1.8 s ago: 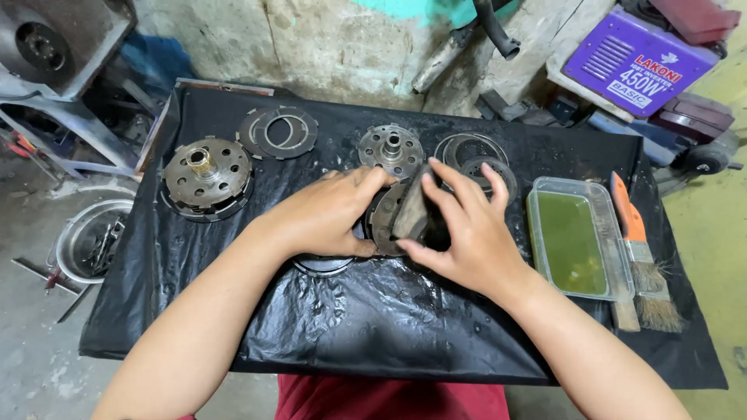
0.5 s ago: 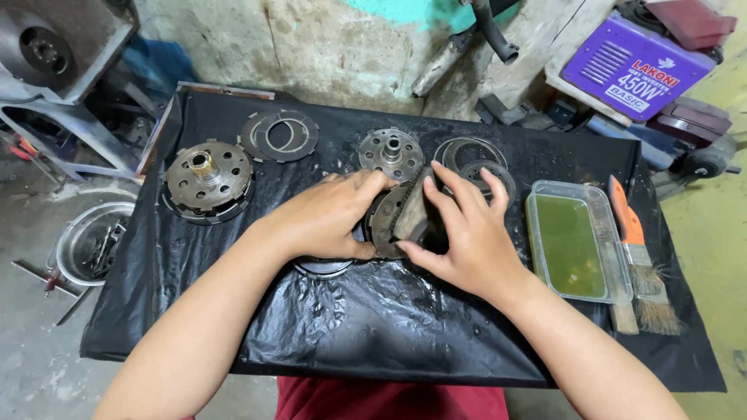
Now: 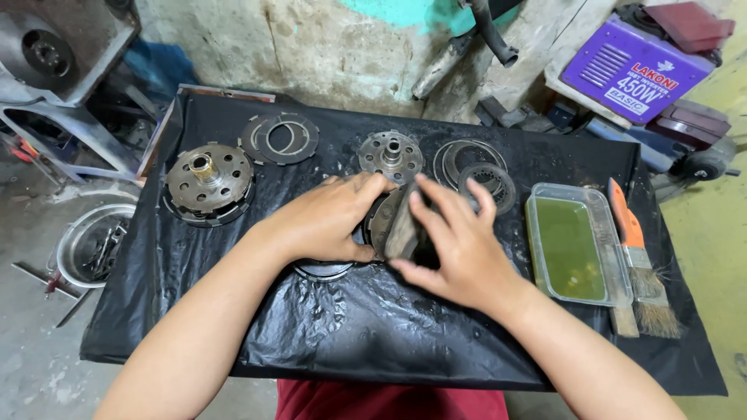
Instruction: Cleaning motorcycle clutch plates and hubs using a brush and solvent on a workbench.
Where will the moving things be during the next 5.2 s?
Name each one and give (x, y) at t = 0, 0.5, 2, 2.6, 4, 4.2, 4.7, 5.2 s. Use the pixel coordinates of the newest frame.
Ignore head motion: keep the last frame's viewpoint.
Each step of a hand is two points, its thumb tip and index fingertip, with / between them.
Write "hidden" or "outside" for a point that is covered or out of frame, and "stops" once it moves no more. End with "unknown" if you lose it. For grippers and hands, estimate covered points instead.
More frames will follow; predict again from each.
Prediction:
wooden block wire brush: (405, 225) (399, 231) (405, 222) (413, 215) (401, 226) (412, 212) (413, 210) (402, 225)
right hand: (394, 263)/(409, 201) (391, 269)/(402, 208) (395, 261)/(409, 199) (402, 251)/(418, 191) (392, 263)/(405, 202) (401, 248)/(419, 187) (402, 245)/(422, 186) (392, 261)/(407, 200)

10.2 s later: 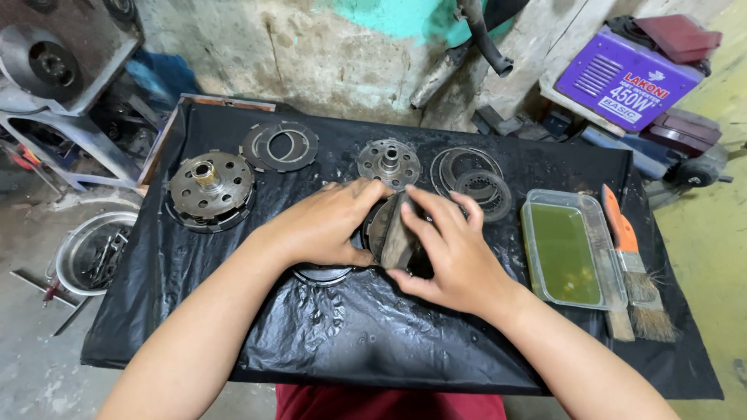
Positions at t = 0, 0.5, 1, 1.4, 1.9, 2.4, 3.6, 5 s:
wooden block wire brush: (398, 234) (407, 221) (413, 216) (411, 219) (396, 235) (412, 216) stops
right hand: (391, 273)/(402, 213) (398, 258)/(412, 199) (402, 253)/(422, 192) (398, 255)/(418, 196) (387, 272)/(402, 211) (401, 253)/(421, 194) (397, 254)/(416, 196) (401, 251)/(422, 193)

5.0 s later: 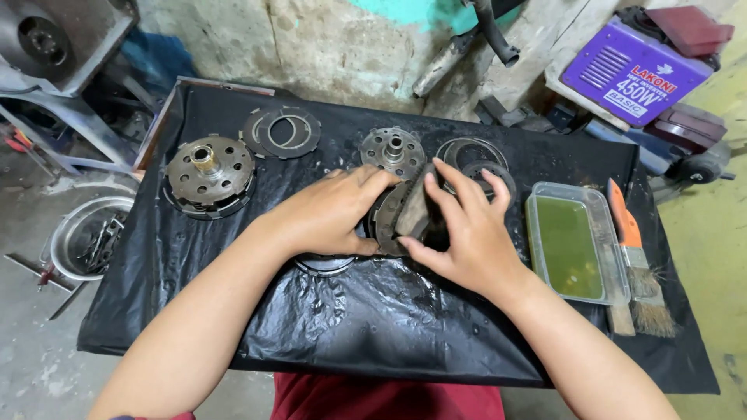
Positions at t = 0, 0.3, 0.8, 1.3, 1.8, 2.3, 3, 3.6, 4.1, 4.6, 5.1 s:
wooden block wire brush: (416, 205) (413, 210) (421, 205) (416, 219) (413, 229) (429, 212) (412, 226) (409, 213) (402, 213) (411, 196) (405, 223)
right hand: (403, 240)/(426, 182) (402, 245)/(418, 187) (409, 241)/(429, 182) (411, 256)/(420, 198) (408, 271)/(410, 186) (427, 248)/(432, 166) (404, 264)/(413, 186) (393, 253)/(416, 188) (388, 252)/(412, 194) (391, 230)/(427, 180) (396, 264)/(409, 201)

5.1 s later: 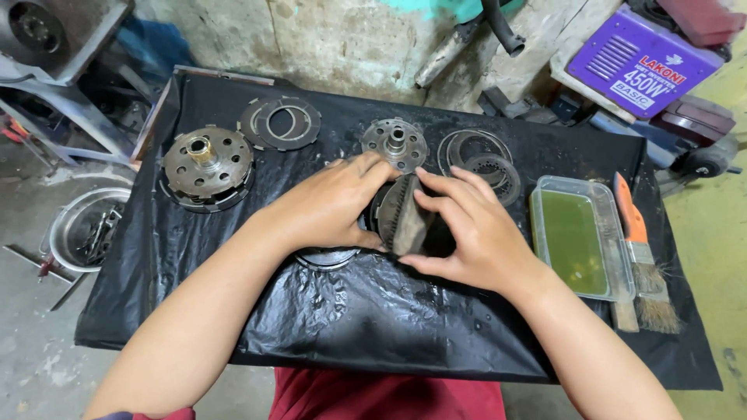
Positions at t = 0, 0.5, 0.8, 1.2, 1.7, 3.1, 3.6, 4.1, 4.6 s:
wooden block wire brush: (410, 218) (430, 212) (423, 224) (416, 218) (418, 214) (422, 205) (424, 199) (409, 214) (408, 209)
right hand: (400, 260)/(414, 196) (425, 248)/(430, 162) (424, 259)/(418, 174) (405, 257)/(418, 173) (404, 248)/(428, 164) (407, 242)/(435, 158) (407, 237)/(442, 154) (391, 256)/(423, 167) (395, 249)/(432, 160)

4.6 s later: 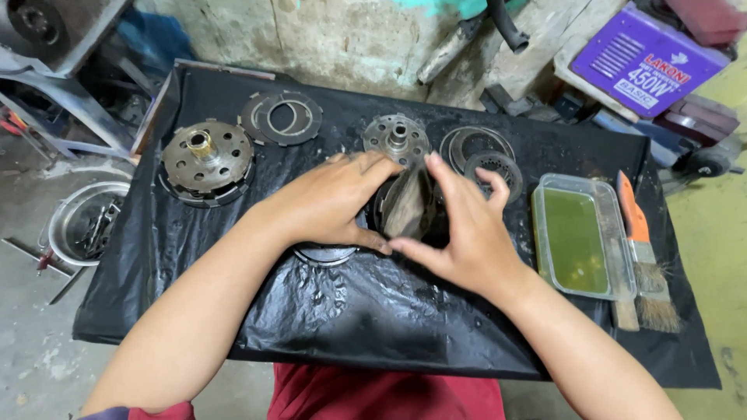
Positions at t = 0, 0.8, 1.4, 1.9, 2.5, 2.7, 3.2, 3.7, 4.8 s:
wooden block wire brush: (407, 205) (426, 182) (416, 215) (437, 203) (427, 224) (436, 209) (424, 223) (425, 206) (417, 212)
right hand: (394, 246)/(433, 156) (403, 215)/(463, 132) (408, 259)/(425, 163) (432, 239)/(446, 144) (430, 259)/(428, 164) (434, 245)/(438, 152) (419, 261)/(418, 171) (414, 239)/(435, 152) (403, 251)/(424, 160)

